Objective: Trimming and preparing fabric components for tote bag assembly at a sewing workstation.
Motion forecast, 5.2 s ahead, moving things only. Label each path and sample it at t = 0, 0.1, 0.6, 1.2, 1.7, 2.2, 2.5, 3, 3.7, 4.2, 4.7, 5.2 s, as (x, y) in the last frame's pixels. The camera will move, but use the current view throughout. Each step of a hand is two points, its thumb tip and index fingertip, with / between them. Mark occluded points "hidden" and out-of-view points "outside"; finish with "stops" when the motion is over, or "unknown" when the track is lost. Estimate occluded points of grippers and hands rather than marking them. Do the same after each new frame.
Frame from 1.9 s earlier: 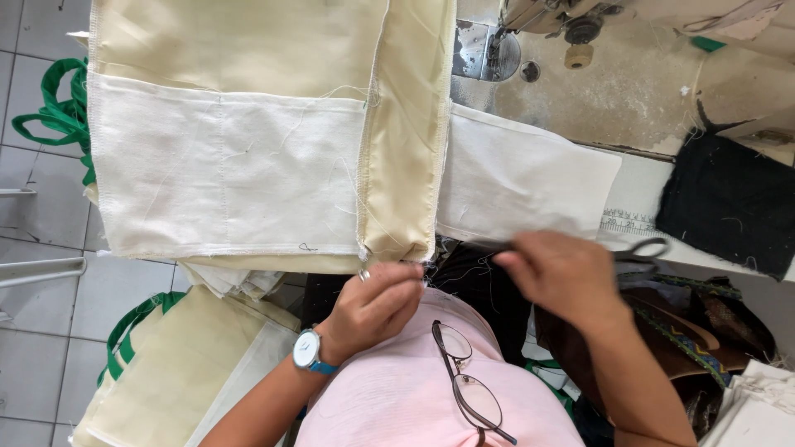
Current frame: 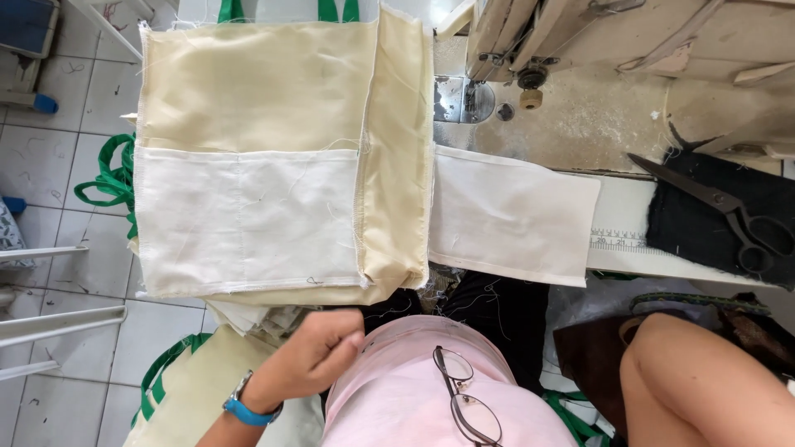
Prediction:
cream tote bag with white pockets and green handles: (288, 151) (288, 151) (289, 154) (297, 162) (297, 163) (294, 162) (295, 160) (296, 164) (293, 159) (324, 104) (327, 86) (327, 82)
left hand: (363, 333)/(337, 351) (352, 356)/(327, 369) (401, 242)/(390, 241) (441, 208)/(442, 166) (441, 210)/(437, 174) (419, 198)/(431, 178) (415, 191)/(426, 183) (427, 162)/(412, 161) (425, 155)/(434, 147) (452, 119)/(455, 118) (451, 95)/(454, 102) (445, 90)/(455, 101)
right hand: (625, 444)/(610, 413) (588, 408)/(574, 380) (420, 266)/(413, 246) (551, 194)/(588, 167) (478, 204)/(476, 180) (443, 204)/(424, 180) (430, 211)/(423, 181) (430, 217)/(420, 196) (436, 220)/(425, 194) (458, 182)/(448, 153) (459, 158)/(448, 137) (463, 163)/(454, 137)

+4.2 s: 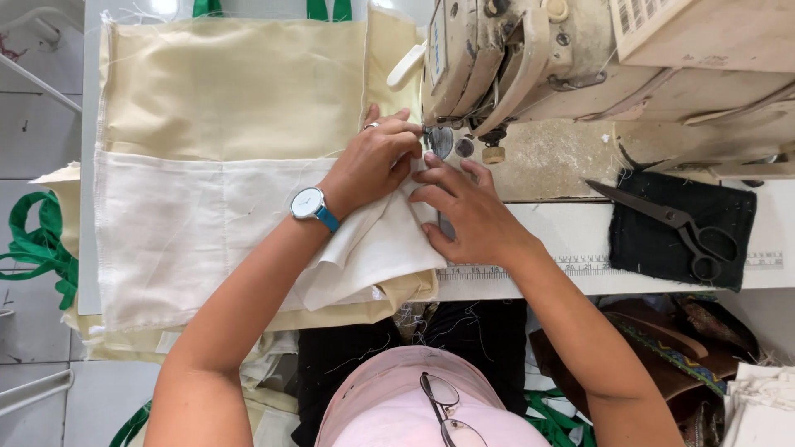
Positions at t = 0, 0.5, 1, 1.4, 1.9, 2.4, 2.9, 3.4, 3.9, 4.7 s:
cream tote bag with white pockets and green handles: (271, 159) (272, 139) (270, 137) (269, 129) (268, 132) (266, 140) (272, 148) (279, 147) (277, 150) (267, 107)
left hand: (412, 160)/(415, 159) (407, 136)/(412, 144) (401, 132)/(413, 143) (404, 128)/(411, 139) (400, 129)/(411, 141) (397, 133)/(408, 144) (422, 252)/(435, 232) (406, 235)/(410, 242) (425, 234)/(438, 217) (395, 188)/(397, 162)
right hand: (426, 229)/(412, 202) (425, 207)/(410, 185) (430, 214)/(418, 188) (725, 169)/(729, 162) (700, 190)/(692, 177) (691, 219)/(734, 204) (456, 271)/(440, 265) (436, 266)/(433, 267) (430, 273)/(431, 269) (429, 227)/(431, 226)

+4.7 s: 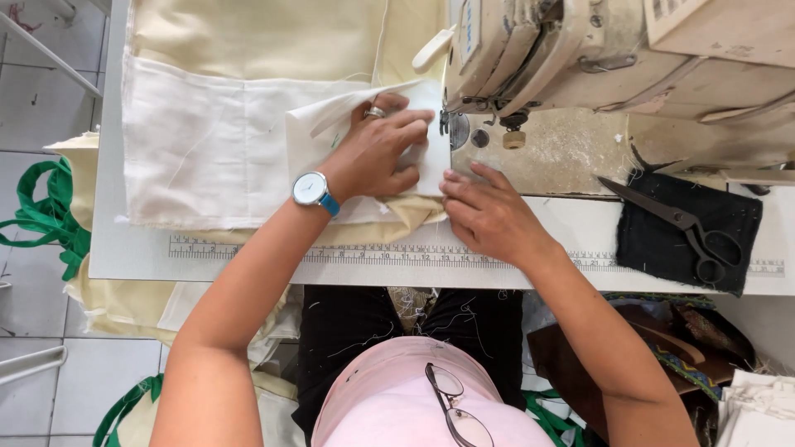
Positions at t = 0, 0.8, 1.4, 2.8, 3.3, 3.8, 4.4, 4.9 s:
cream tote bag with white pockets and green handles: (293, 81) (302, 45) (305, 23) (299, 9) outside (185, 102) (167, 142) (167, 141)
large black scissors: (681, 219) (681, 219) (681, 219) (681, 219) (681, 219) (681, 219) (621, 248) (444, 218)
left hand: (411, 172)/(415, 146) (431, 189)/(432, 180) (429, 162)/(433, 145) (427, 138)/(429, 114) (407, 115)/(414, 85) (355, 156)/(340, 121) (375, 197)/(342, 151) (377, 205)/(350, 158)
right hand: (444, 211)/(446, 209) (443, 196)/(445, 184) (455, 167)/(450, 158) unknown

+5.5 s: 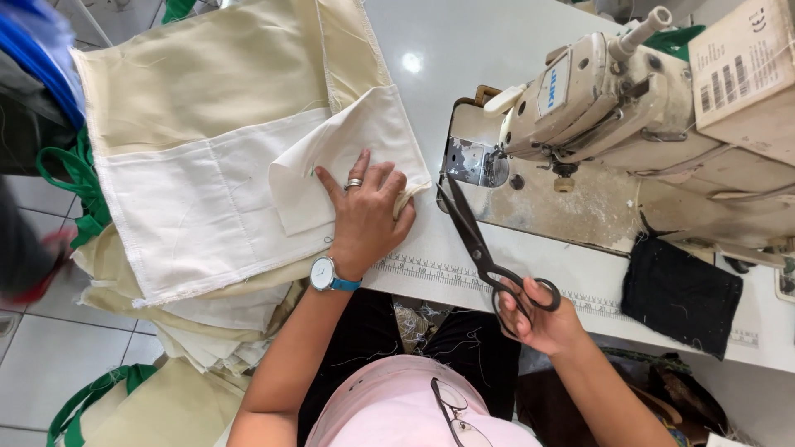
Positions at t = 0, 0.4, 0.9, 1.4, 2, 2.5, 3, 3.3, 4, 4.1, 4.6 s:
cream tote bag with white pockets and green handles: (258, 125) (257, 129) (250, 188) (257, 184) (261, 192) (257, 197) (241, 188) (238, 182) (234, 182) (230, 185) (227, 183)
large black scissors: (479, 253) (455, 259) (467, 294) (455, 321) (475, 297) (666, 268) (651, 247) (652, 244) (447, 226) (423, 208) (421, 192)
left hand: (410, 202)/(403, 186) (412, 214)/(401, 202) (404, 239)/(389, 231) (394, 206)/(390, 208) (391, 237)/(376, 258) (351, 318)/(358, 325) (330, 214)/(324, 191) (323, 203)/(320, 201) (309, 197)/(307, 197) stops
right hand: (525, 275)/(508, 303) (494, 286)/(484, 306) (479, 345)/(486, 356) (475, 362)/(461, 373) (495, 353)/(489, 350) (674, 315)/(682, 296) (643, 275)/(664, 253) (644, 254)/(668, 239) (406, 230)/(424, 215) (377, 217)/(398, 205) (374, 187)/(392, 186)

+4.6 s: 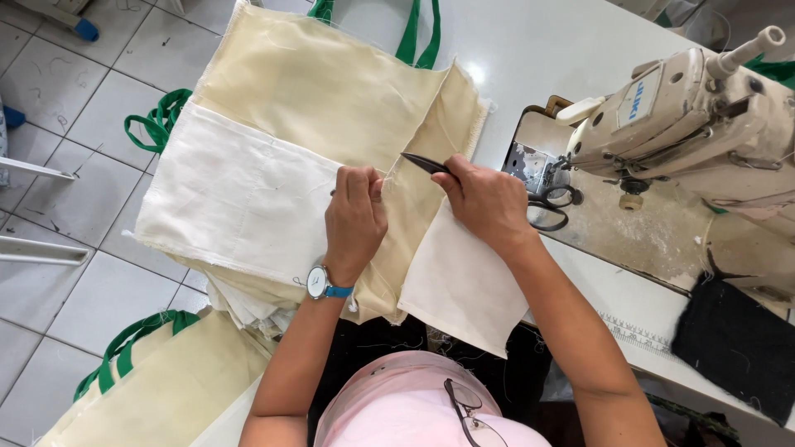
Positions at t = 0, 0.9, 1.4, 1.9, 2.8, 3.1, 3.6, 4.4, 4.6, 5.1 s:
cream tote bag with white pockets and green handles: (308, 151) (308, 153) (308, 152) (311, 152) (317, 153) (317, 155) (317, 155) (317, 155) (317, 155) (343, 87)
large black scissors: (484, 189) (469, 191) (468, 191) (485, 188) (488, 192) (512, 196) (691, 276) (711, 289) (722, 288) (738, 309)
left hand: (378, 180)/(377, 181) (400, 187)/(385, 182) (399, 191)/(383, 162) (395, 187)/(393, 181) (392, 185)/(395, 186) (348, 170)/(356, 179) (324, 218)/(325, 232) unknown
right hand: (439, 177)/(455, 180) (425, 184)/(440, 187) (427, 183)/(439, 188) (445, 175)/(457, 185) (428, 195)/(447, 200) (455, 189)/(473, 195) (672, 269)/(678, 258) (696, 279)/(707, 268) (710, 282)/(727, 271) (719, 302)/(726, 281)

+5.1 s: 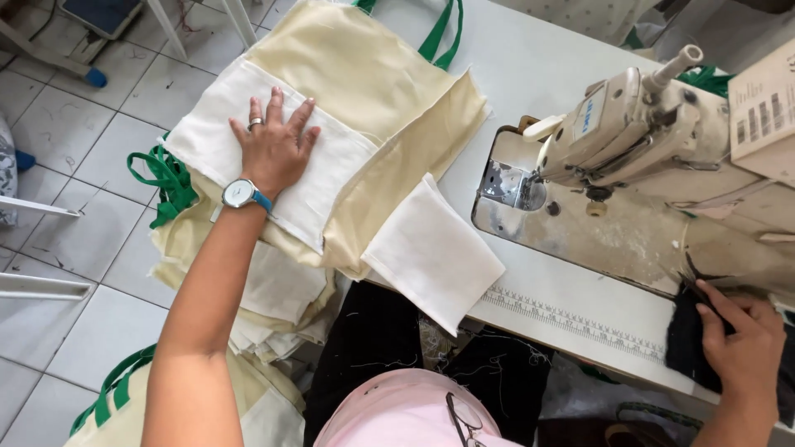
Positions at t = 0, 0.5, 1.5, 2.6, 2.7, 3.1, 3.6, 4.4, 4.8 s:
cream tote bag with white pockets and green handles: (328, 118) (337, 120) (351, 127) (344, 119) (347, 118) (354, 123) (355, 118) (360, 114) (364, 113)
large black scissors: (720, 310) (735, 327) stops
left hand: (316, 128)/(313, 102) (379, 182)/(381, 166) (389, 185)/(398, 184) (384, 228)/(364, 207) (379, 220)/(379, 212) (406, 253)/(414, 248) (372, 243)/(389, 223) (382, 246)/(399, 235) (377, 246)/(395, 233)
right hand: (703, 305)/(707, 284) (486, 296)/(473, 282) (422, 277)/(410, 249) (422, 287)/(405, 255) (421, 284)/(404, 256) (387, 264)/(386, 247) (352, 284)/(357, 274) (363, 253)/(377, 245) (380, 261)/(380, 246)

